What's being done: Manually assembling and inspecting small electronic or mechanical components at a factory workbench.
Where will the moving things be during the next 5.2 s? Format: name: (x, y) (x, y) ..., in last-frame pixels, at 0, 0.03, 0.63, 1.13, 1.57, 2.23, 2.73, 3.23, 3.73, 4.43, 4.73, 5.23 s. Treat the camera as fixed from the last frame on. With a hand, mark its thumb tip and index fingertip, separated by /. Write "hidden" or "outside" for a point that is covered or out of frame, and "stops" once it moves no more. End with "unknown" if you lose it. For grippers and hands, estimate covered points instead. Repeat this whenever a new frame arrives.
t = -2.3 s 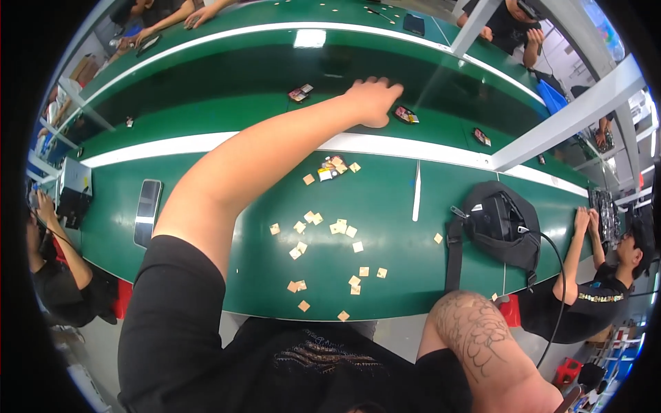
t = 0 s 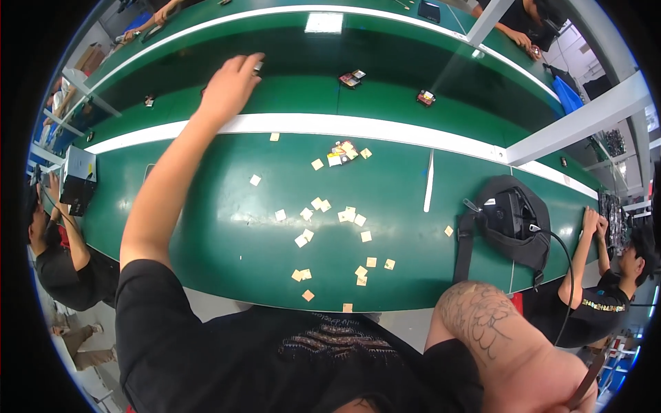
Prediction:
small black electronic module with battery: (256, 67) (265, 72) (323, 219) (328, 217) (328, 219) (327, 218) (326, 217) (328, 217) (324, 219) (333, 221) (331, 219) (328, 227)
metal tweezers: hidden hidden hidden (343, 222) (338, 224) (347, 226) (340, 225) (348, 230) (365, 240) (361, 237) stops
left hand: (253, 77)/(258, 54) (259, 84)/(266, 60) (317, 234)/(328, 197) (320, 235)/(323, 203) (321, 236)/(322, 206) (323, 235)/(319, 207) (321, 234)/(319, 204) (321, 236)/(318, 206) (312, 234)/(319, 203) (311, 234)/(321, 224) (310, 231)/(320, 223) (314, 234)/(321, 218)

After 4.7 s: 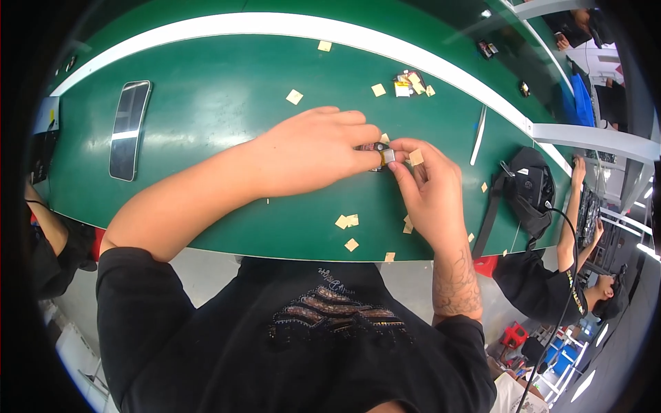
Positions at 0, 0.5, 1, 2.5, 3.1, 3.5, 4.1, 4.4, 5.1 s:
small black electronic module with battery: (378, 156) (372, 165) (371, 166) (407, 157) (382, 108) (418, 58) (500, 66) (505, 70) (526, 88)
small black electronic module with battery: (486, 49) (486, 49) (486, 49) (486, 49) (486, 49) (486, 49) (486, 49) (601, 143) (325, 112)
left hand: (352, 167)/(365, 159) (356, 172)/(371, 154) (356, 174)/(375, 152) (364, 172)/(387, 163) (349, 120)/(354, 116) (377, 61)/(367, 64) (503, 77)/(495, 56) (513, 90)/(529, 76) (336, 132)/(368, 78)
right hand: (395, 166)/(396, 146) (384, 167)/(386, 148) (386, 163)/(387, 154) (387, 166)/(395, 166) (375, 123)/(381, 119) (395, 101)/(412, 89) (361, 117)/(359, 121) (359, 114)/(354, 112) (395, 113)/(382, 88)

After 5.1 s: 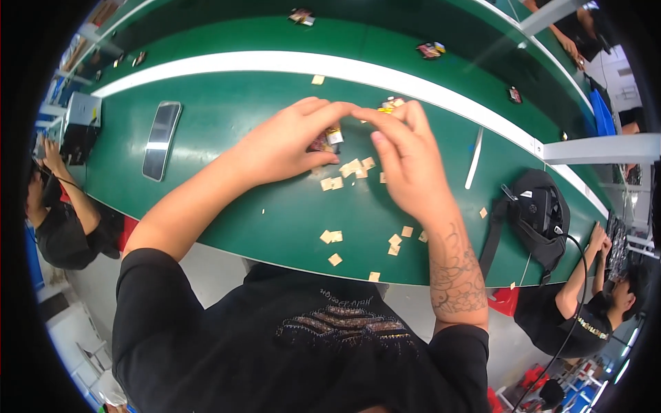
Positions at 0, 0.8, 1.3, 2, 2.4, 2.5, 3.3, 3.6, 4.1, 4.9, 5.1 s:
small black electronic module with battery: (326, 139) (342, 155) (335, 152) (331, 155) (336, 156) (309, 155) (334, 158) (332, 163) (330, 162) stops
metal tweezers: hidden (355, 158) (367, 165) (357, 171) (364, 162) (340, 157) (371, 164) (362, 167) (371, 165) (365, 163) (367, 162)
left hand: (330, 157)/(356, 106) (329, 167)/(352, 122) (328, 167)/(348, 120) (322, 167)/(346, 123) (320, 168)/(340, 126) (316, 169)/(333, 126) (321, 175)/(330, 159) (324, 173)/(328, 158) (326, 174)/(330, 154) (327, 178)/(334, 150) (328, 178)/(334, 147)
right hand: (376, 137)/(361, 115) (362, 159)/(359, 152) (363, 166)/(360, 155) (354, 174)/(343, 149) (357, 162)/(344, 145) (353, 160)/(338, 146) (356, 164)/(349, 148) (351, 169)/(343, 148) (350, 167)/(347, 152) stops

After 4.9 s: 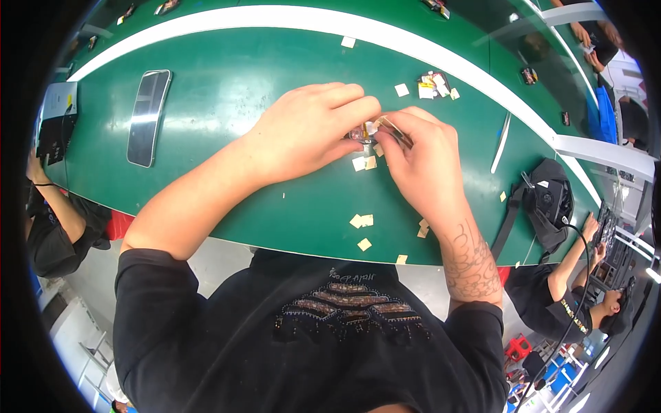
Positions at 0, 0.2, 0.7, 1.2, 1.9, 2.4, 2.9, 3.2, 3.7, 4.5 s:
small black electronic module with battery: (364, 132) (364, 133) (369, 138) (397, 127) (447, 118) (551, 89) (551, 101) stops
small black electronic module with battery: (529, 75) (529, 75) (529, 75) (529, 75) (529, 75) (529, 75) (600, 142) (616, 168) (373, 122) (344, 127)
left hand: (354, 147)/(366, 117) (355, 147)/(367, 115) (352, 149)/(367, 127) (358, 146)/(375, 127) (363, 104)/(367, 92) (506, 60)/(506, 52) (540, 103)/(550, 86) (517, 84)/(547, 74) (354, 135)/(386, 76) (363, 138)/(397, 85)
right hand: (382, 135)/(377, 120) (382, 133)/(378, 124) (397, 115)/(395, 106) (403, 116)/(399, 114) (395, 116)/(406, 99) (456, 109)/(474, 100) (476, 165)/(502, 167) (439, 131)/(472, 113) (407, 131)/(398, 127) (403, 142)/(400, 130)

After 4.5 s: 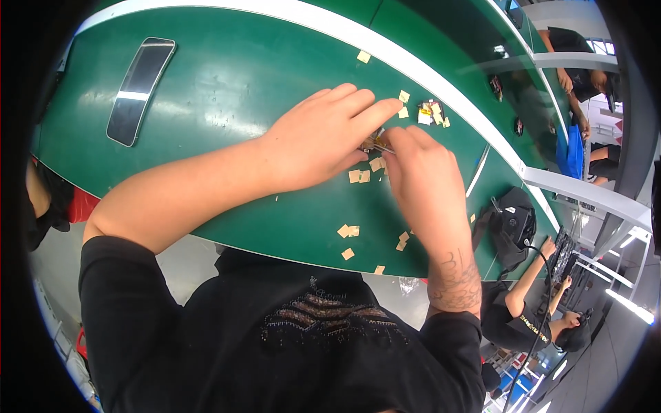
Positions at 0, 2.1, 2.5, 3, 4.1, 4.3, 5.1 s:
small black electronic module with battery: (372, 140) (367, 148) (365, 151) (362, 150) (364, 151) (364, 151) (375, 139)
metal tweezers: (384, 149) (408, 165) (395, 162) (400, 164) (394, 164) (397, 162) hidden
left hand: (356, 149)/(400, 105) (345, 159)/(359, 145) (347, 159)/(359, 143) (349, 160)/(363, 138) (352, 160)/(367, 141) (353, 159)/(367, 138) (350, 159)/(379, 145)
right hand: (394, 158)/(393, 147) (388, 160)/(385, 141) (379, 158)/(377, 140) (375, 158)/(375, 140) (374, 156)/(376, 142) (378, 152)/(377, 145) (389, 149)/(390, 132)

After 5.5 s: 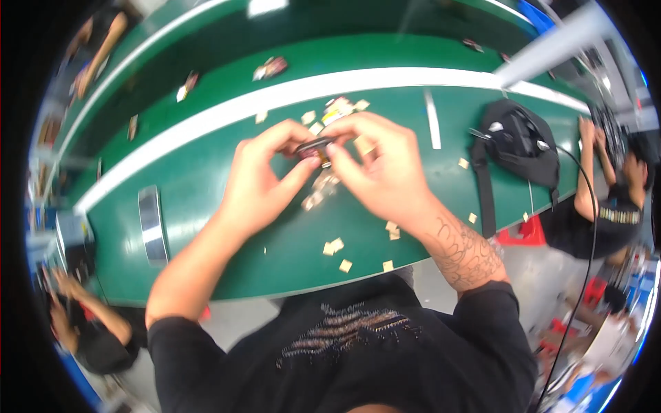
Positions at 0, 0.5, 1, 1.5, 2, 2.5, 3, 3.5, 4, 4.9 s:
small black electronic module with battery: (315, 150) (403, 49) (421, 48) (444, 47) stops
small black electronic module with battery: (472, 44) (472, 44) (470, 45) (422, 111) (297, 186) (305, 185) (309, 188) (307, 187) (308, 193) (296, 182)
metal tweezers: hidden hidden hidden hidden hidden (327, 186) (321, 189) (328, 174) (336, 159) (336, 169)
left hand: (315, 165)/(316, 147) (402, 49)/(396, 44) (466, 49)/(473, 31) (403, 111)/(444, 89) (301, 208)/(303, 172) (304, 203)/(296, 176) (305, 205)/(299, 178) (306, 204)/(297, 176) (304, 207)/(298, 180) (292, 202)/(293, 187)
right hand: (331, 148)/(327, 130) (431, 179)/(439, 157) (442, 188)/(444, 181) (449, 189)/(453, 188) (417, 155)/(412, 161) (330, 189)/(327, 180) (332, 189)/(331, 184) (336, 180)/(338, 176) (316, 177)/(316, 170) (320, 185)/(313, 175)

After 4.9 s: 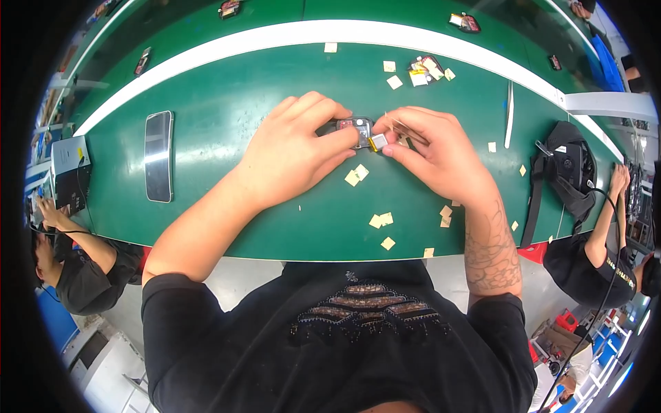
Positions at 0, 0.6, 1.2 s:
metal tweezers: (409, 132) (372, 131) (387, 138)
right hand: (385, 144)/(380, 130) (372, 140)/(363, 127) (371, 141)/(366, 126)

